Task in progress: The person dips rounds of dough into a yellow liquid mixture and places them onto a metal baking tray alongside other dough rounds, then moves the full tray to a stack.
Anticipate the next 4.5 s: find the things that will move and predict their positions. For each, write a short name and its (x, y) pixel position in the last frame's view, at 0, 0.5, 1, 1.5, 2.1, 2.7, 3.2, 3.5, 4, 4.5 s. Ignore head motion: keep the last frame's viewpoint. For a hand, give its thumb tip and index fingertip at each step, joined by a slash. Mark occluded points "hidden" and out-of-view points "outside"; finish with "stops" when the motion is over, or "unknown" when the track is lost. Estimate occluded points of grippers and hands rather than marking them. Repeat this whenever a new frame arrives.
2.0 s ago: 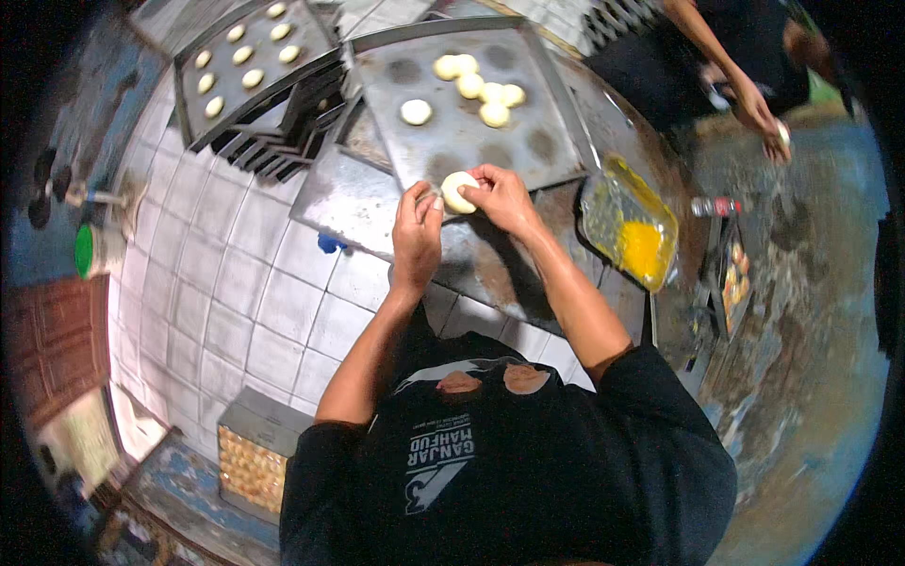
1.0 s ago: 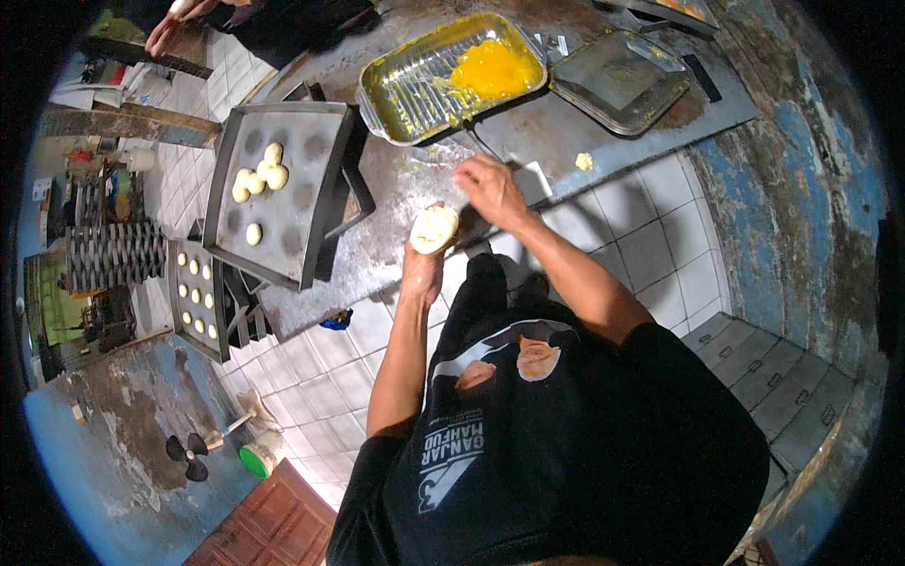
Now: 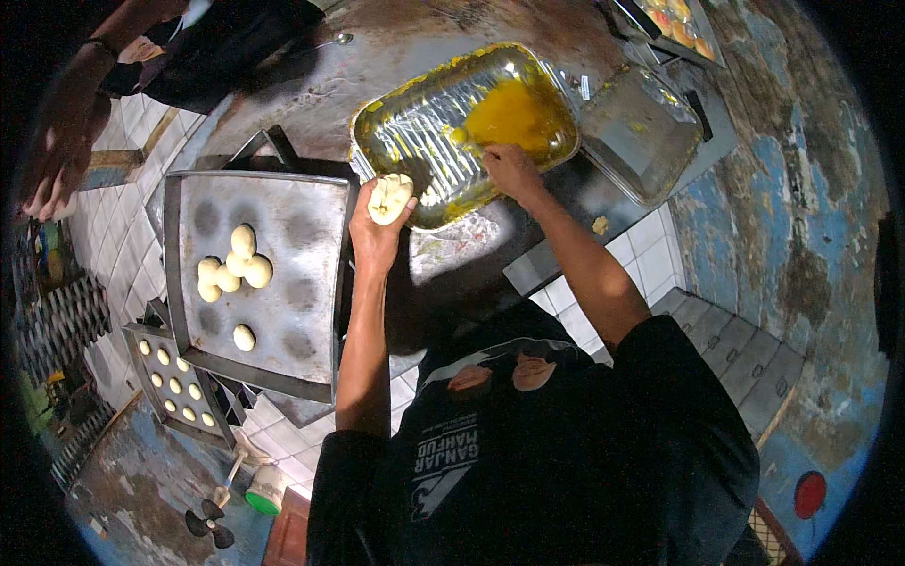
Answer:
pale dough round: (389, 198) (430, 190) (488, 272) (546, 326) (545, 361) (545, 362) (513, 374) (437, 395) (295, 350) (291, 347)
metal spoon: (472, 146) (457, 218) (475, 225) (490, 233) (490, 233) (490, 233) (490, 233) (490, 233) hidden hidden
left hand: (415, 202)/(393, 181) (430, 197)/(411, 178) (515, 276)/(481, 248) (574, 314)/(563, 292) (539, 335)/(531, 326) (542, 351)/(519, 310) (508, 356)/(512, 330) (417, 397)/(402, 352) (301, 433)/(293, 414) (297, 425)/(282, 414)
right hand: (480, 156)/(486, 164) (485, 239)/(474, 221) (501, 263)/(498, 222) (562, 305)/(571, 273) (554, 352)/(546, 317) (587, 229)/(605, 204) (533, 361)/(531, 336) (429, 376)/(415, 367) (301, 348)/(280, 337) (271, 333)/(265, 316)

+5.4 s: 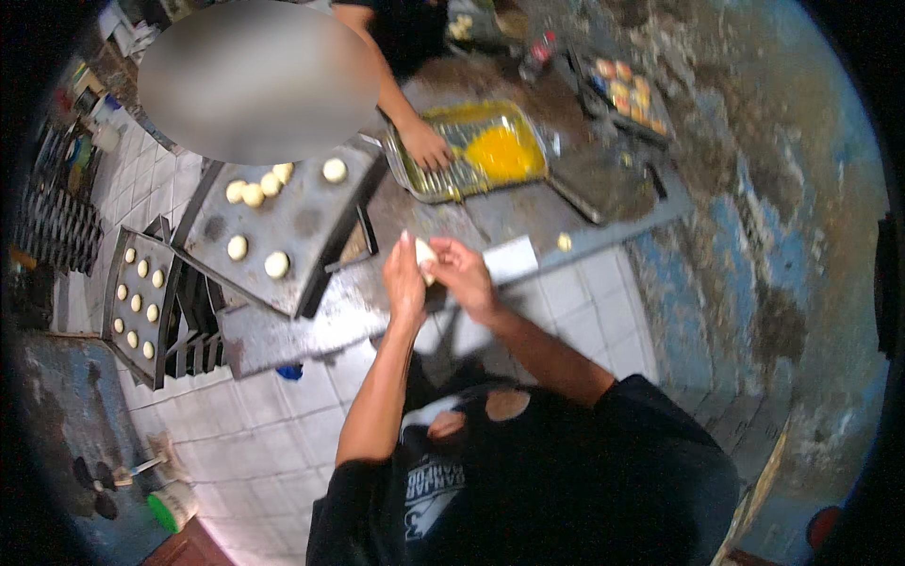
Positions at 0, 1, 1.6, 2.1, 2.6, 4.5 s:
pale dough round: (424, 259) (416, 219) (405, 167) (423, 180) (467, 220) (302, 217)
metal spoon: hidden (485, 191) (457, 158) (445, 185) (474, 201) (474, 201)
left hand: (403, 237)/(419, 251) (439, 227)/(426, 207) (421, 170)/(411, 157) (423, 181)/(415, 167) (494, 228)/(475, 204) (274, 254)/(260, 247)
right hand: (425, 264)/(419, 254) (486, 204)/(485, 201) (466, 170)/(464, 178) (463, 210)/(459, 199) (488, 220)/(480, 198) (302, 225)/(290, 210)

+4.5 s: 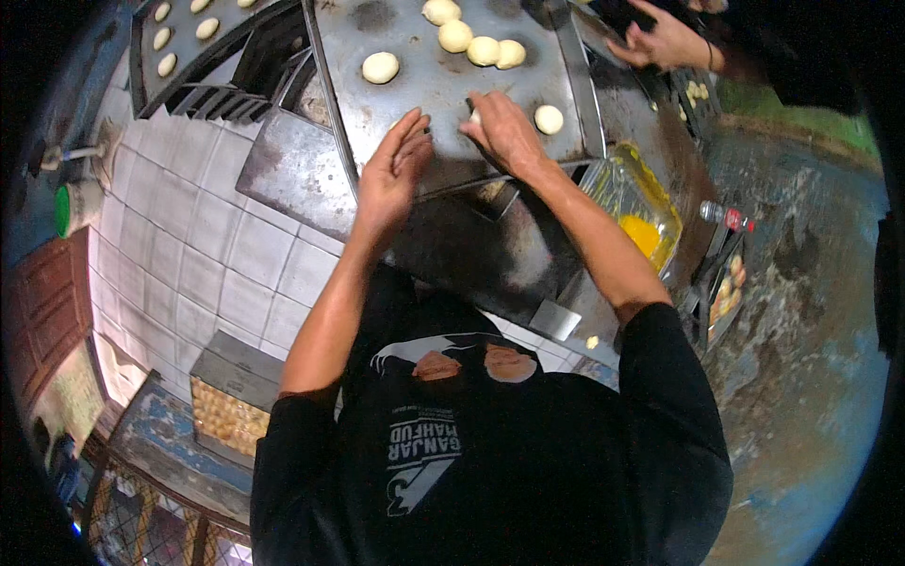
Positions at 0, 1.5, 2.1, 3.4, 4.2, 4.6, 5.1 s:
pale dough round: (509, 54) (569, 320) (532, 306) (593, 213) (589, 334) (584, 366) (521, 370)
metal spoon: (607, 297) (607, 297) (580, 265) (593, 247) (583, 274) stops
left hand: (432, 149)/(417, 112) (580, 297)/(567, 307) (531, 318)/(540, 294) (582, 215)/(596, 199) (600, 343)/(600, 324) (590, 373)/(611, 346) (541, 363)/(542, 329)
right hand: (471, 129)/(476, 102) (561, 323)/(560, 309) (564, 285)/(567, 281) (585, 274)/(594, 262) (594, 344)/(616, 329) (592, 366)/(617, 340) (542, 369)/(558, 336)

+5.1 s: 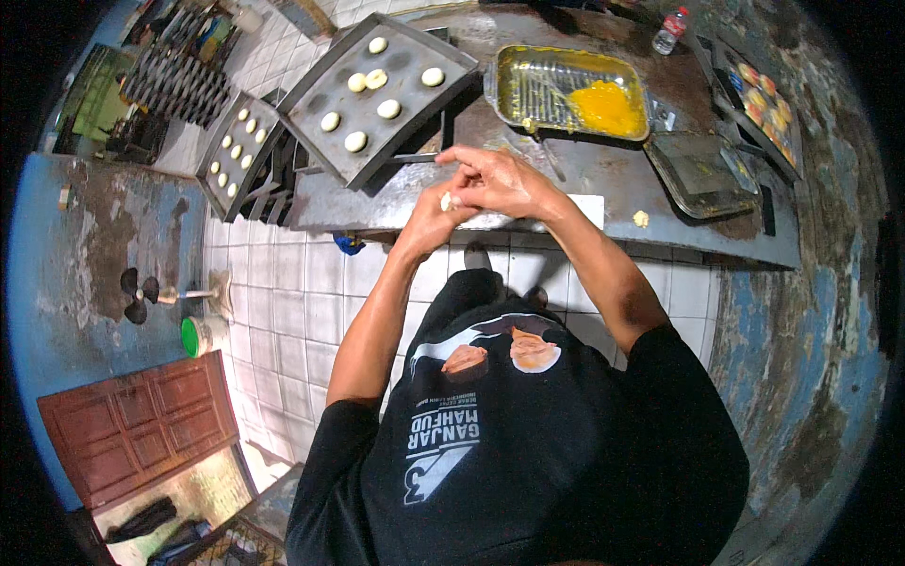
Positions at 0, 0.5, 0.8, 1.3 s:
pale dough round: (450, 201) (376, 144) (331, 122) hidden
left hand: (476, 192)/(471, 173) (357, 123)/(382, 117) (306, 130)/(326, 126) (280, 181)/(287, 176)
right hand: (462, 187)/(454, 153) (372, 126)/(363, 136) (326, 112)/(331, 118) (315, 117)/(313, 104)

